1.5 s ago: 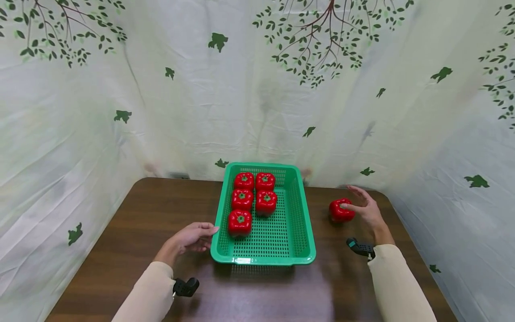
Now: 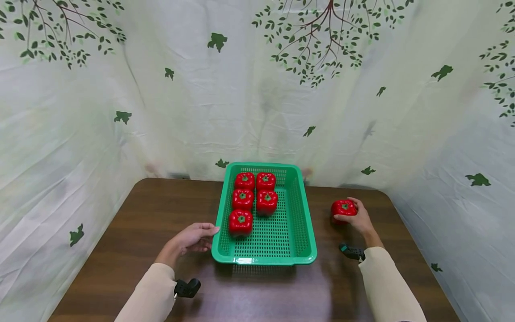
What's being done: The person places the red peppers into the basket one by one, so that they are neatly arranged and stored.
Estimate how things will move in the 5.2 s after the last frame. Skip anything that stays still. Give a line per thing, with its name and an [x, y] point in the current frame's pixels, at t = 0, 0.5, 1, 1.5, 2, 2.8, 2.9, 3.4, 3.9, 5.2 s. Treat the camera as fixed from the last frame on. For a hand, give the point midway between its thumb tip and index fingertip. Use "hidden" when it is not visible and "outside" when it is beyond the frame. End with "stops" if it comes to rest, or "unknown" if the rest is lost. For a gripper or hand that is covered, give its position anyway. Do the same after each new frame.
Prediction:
red bell pepper: [344, 210] [340, 209] [336, 206] [335, 204] [326, 204] [298, 208] [295, 209] [286, 211] [275, 214] [267, 222]
right hand: [335, 206] [331, 203] [327, 198] [327, 195] [318, 195] [289, 200] [287, 200] [275, 203] [264, 207] [258, 217]

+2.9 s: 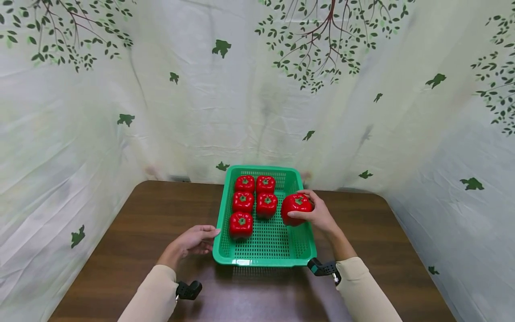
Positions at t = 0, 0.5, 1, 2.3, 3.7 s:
red bell pepper: [296, 209] [287, 212] [276, 215] [269, 223] hidden
right hand: [287, 202] [275, 204] [265, 209] [259, 219] unknown

